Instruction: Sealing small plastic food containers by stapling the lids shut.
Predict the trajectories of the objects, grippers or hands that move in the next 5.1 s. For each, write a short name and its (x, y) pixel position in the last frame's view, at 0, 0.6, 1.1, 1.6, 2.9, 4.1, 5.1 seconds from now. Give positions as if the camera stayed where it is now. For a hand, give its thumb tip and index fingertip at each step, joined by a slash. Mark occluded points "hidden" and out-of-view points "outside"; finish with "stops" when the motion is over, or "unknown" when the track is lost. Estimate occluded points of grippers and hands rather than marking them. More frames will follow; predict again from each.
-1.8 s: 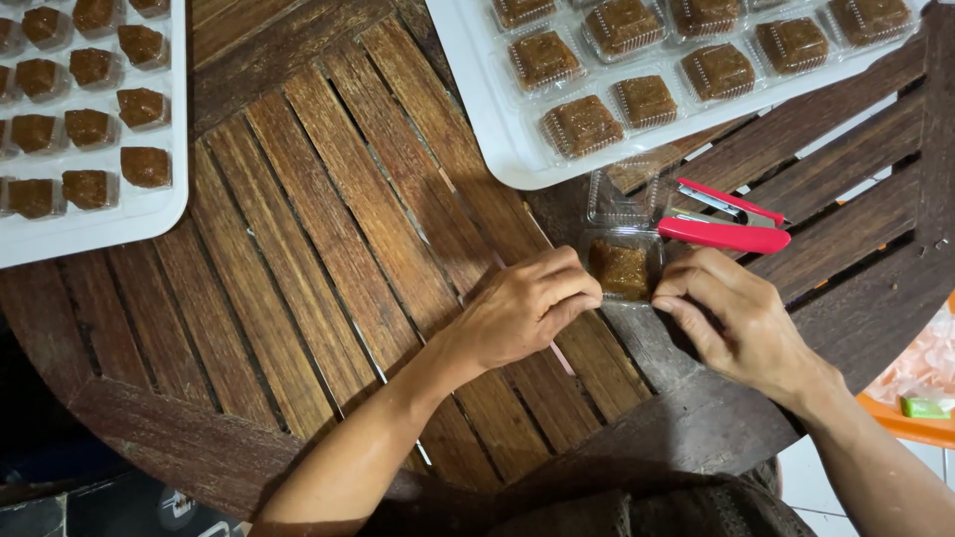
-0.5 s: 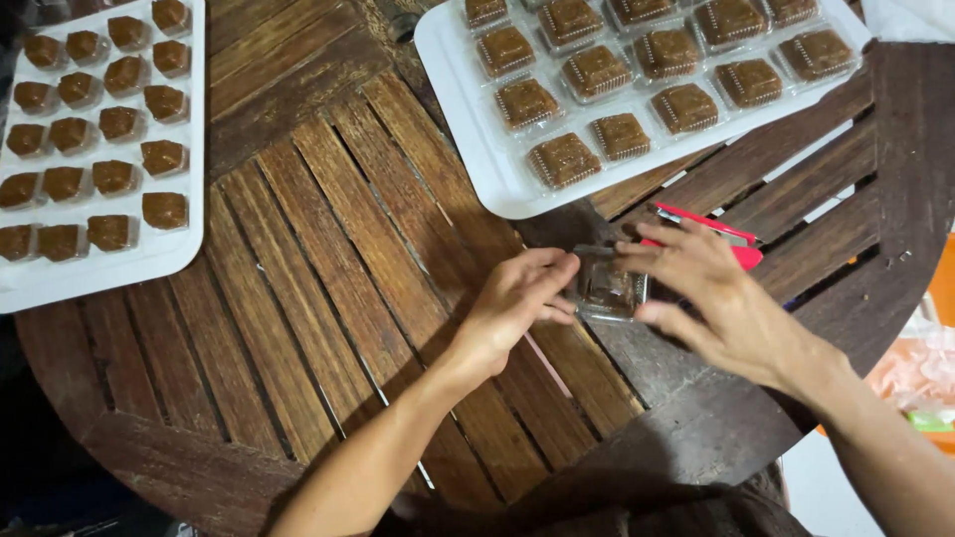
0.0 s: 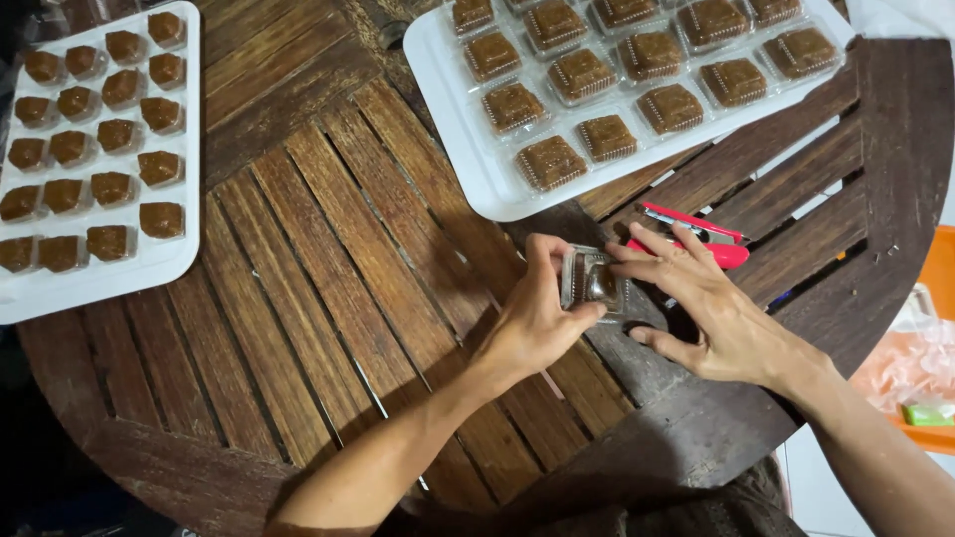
clear plastic container with brown cake: (594, 282) (596, 253) (601, 267) (602, 279) (605, 286) (615, 274) (612, 264)
red stapler: (691, 240) (691, 240) (691, 240) (691, 240) (665, 236) (716, 258) (677, 331)
left hand: (597, 309)/(568, 259) (610, 299)/(581, 219) (613, 309)/(588, 224) (600, 251)/(599, 227) (625, 324)/(619, 252) (611, 301)/(601, 221) (615, 292)/(603, 212)
right hand: (631, 336)/(612, 269) (650, 292)/(641, 263) (660, 275)/(656, 273) (616, 251)/(621, 211) (665, 260)/(673, 196) (665, 269)/(685, 264) (656, 306)/(633, 312)

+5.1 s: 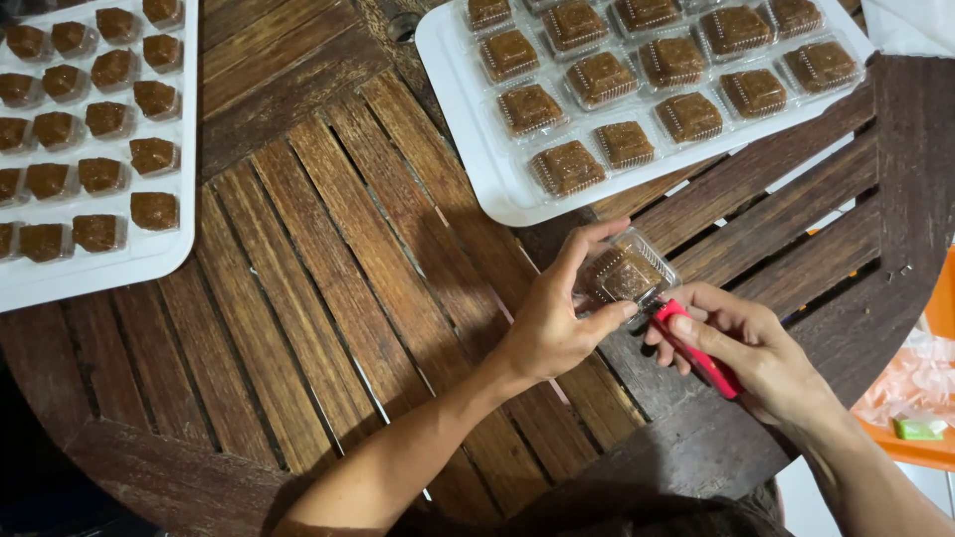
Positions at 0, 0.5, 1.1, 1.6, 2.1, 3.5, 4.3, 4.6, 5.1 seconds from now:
clear plastic container with brown cake: (625, 274) (608, 258) (616, 258) (643, 248) (641, 144) stops
red stapler: (695, 348) (684, 330) (672, 359) stops
left hand: (634, 305)/(625, 224) (619, 285)/(598, 204) (623, 287)/(606, 202) (642, 312)/(603, 200) (595, 265)/(614, 234) (212, 138)/(212, 133) (205, 128)/(223, 136) (201, 143)/(225, 141) (207, 144)/(234, 137)
right hand: (674, 321)/(648, 325) (665, 314)/(634, 297) (663, 304)/(651, 284) (689, 273)/(683, 276) (677, 173)/(659, 180) (722, 219)/(704, 223) stops

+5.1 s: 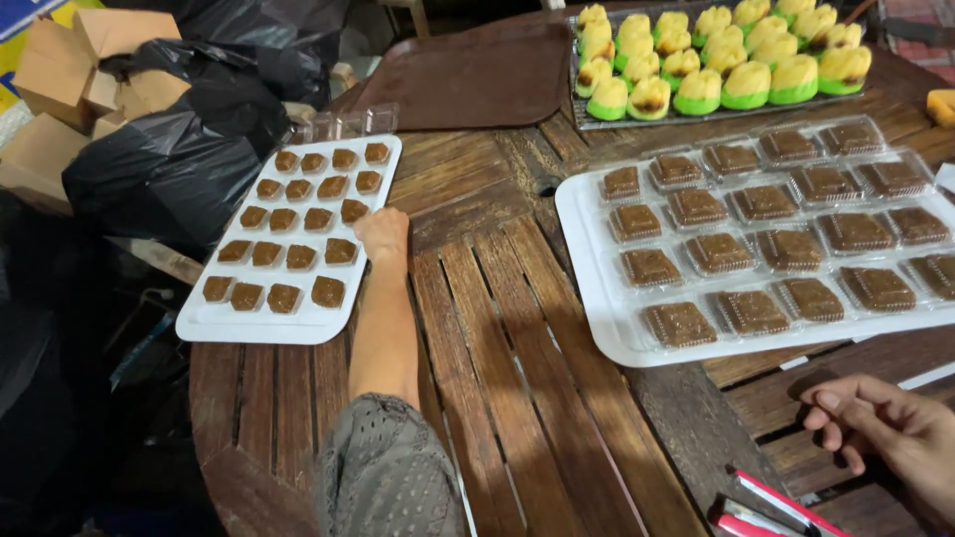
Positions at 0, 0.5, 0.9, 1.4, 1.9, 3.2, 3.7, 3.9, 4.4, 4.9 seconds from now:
white tray of open cake containers: (298, 228) (306, 277) (308, 315) (304, 312) (308, 300) (374, 300) stops
clear plastic container with brown cake: (378, 152) (411, 207) (421, 255) (421, 248) (426, 253) (483, 336) (572, 372) (589, 383) (570, 376) (611, 411)
left hand: (372, 241)/(391, 238) (367, 314)/(376, 320) (301, 415)/(310, 418) (194, 421)/(179, 425) (191, 382)/(182, 382) (523, 351)/(519, 340) (580, 386)/(571, 392) (604, 411)/(578, 390) (555, 406)/(549, 357) (573, 385)/(586, 386)
right hand: (824, 394)/(802, 398) (820, 390)/(801, 393) (804, 396)/(788, 402) (767, 418)/(745, 417) (755, 406)/(731, 411) (752, 396)/(734, 394) (623, 352)/(583, 349) (613, 360)/(582, 364) (575, 387)/(583, 360) (644, 420)/(615, 388)

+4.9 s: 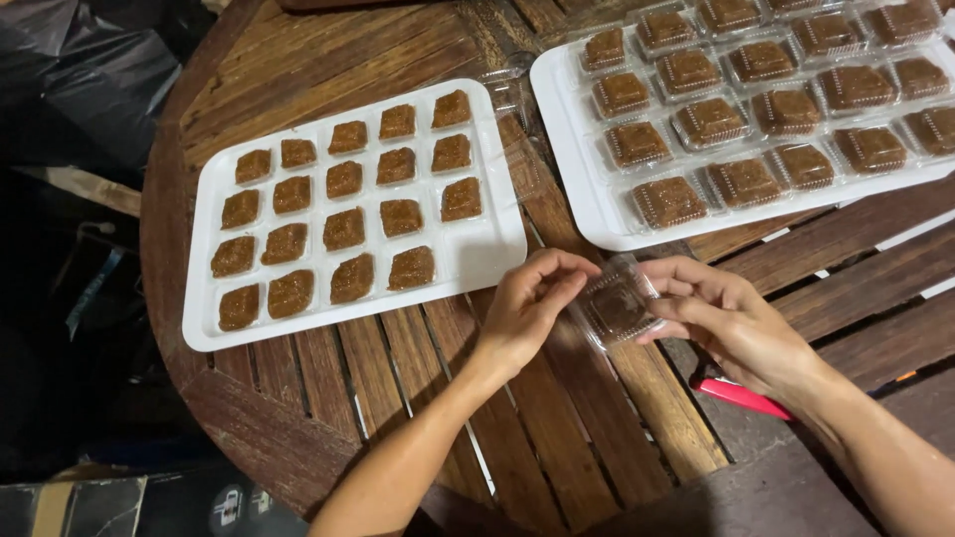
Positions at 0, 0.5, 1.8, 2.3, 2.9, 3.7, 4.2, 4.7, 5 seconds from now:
red stapler: (743, 395) (743, 395) (743, 395) (743, 395) (743, 395) (743, 395) (702, 362) (652, 357) (649, 364)
clear plastic container with brown cake: (615, 304) (624, 300) (625, 308) (626, 311) (629, 313) (627, 292) (620, 286) stops
left hand: (585, 277)/(597, 277) (590, 288)/(594, 281) (584, 285)/(582, 286) (553, 315)/(564, 318) (519, 327)/(532, 323) (632, 325)/(610, 253) (621, 313)/(598, 260) (628, 316)/(600, 263) (629, 316)/(603, 265)
right hand: (658, 307)/(625, 278) (665, 299)/(635, 262) (667, 299)/(631, 268) (670, 301)/(636, 269) (674, 302)/(642, 275) (730, 394)/(714, 312) (713, 395)/(698, 341) (663, 364)/(646, 330) (657, 360)/(634, 331)

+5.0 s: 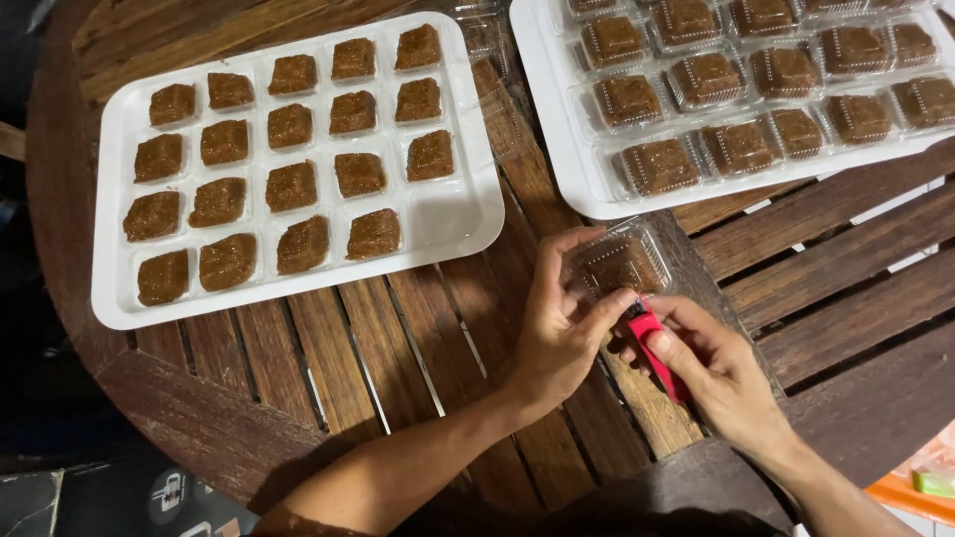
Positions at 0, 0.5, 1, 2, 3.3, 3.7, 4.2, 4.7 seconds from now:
red stapler: (657, 351) (664, 345) (692, 333) (709, 332) (932, 414) (941, 412) (898, 400) (856, 376)
clear plastic container with brown cake: (619, 265) (624, 269) (598, 269) (630, 282) (578, 267) stops
left hand: (631, 296)/(603, 238) (633, 302)/(604, 248) (608, 284)/(580, 237) (660, 325)/(662, 292) (828, 394)/(819, 379) (812, 378)/(833, 352) (807, 360)/(833, 340) (837, 335)/(808, 265)
right hand: (653, 341)/(626, 309) (658, 326)/(631, 325) (665, 361)/(650, 304) (693, 336)/(690, 301) outside outside (947, 466)/outside (861, 423)/(888, 386)

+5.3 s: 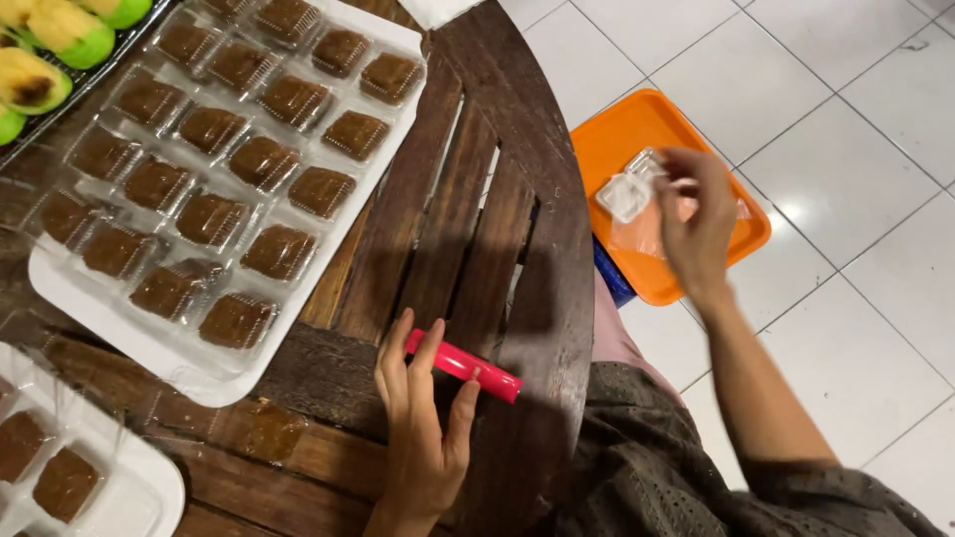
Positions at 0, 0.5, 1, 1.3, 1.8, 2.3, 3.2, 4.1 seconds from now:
small green staple box: (702, 243) (704, 241) (724, 223) (583, 215) (429, 278) (448, 264) (495, 240) (489, 245)
left hand: (468, 387)/(440, 325) (458, 383)/(433, 326) (400, 385)/(392, 333) (422, 312)/(419, 265) (454, 263)/(424, 242) (451, 241)/(447, 241) (502, 251)/(502, 215) (507, 247)/(508, 212)
right hand: (667, 189)/(665, 167) (692, 243)/(718, 233) (716, 222)/(731, 216) (596, 249)/(599, 179) (465, 307)/(469, 224) (462, 280)/(465, 231) (519, 240)/(521, 225) (527, 226)/(531, 212)

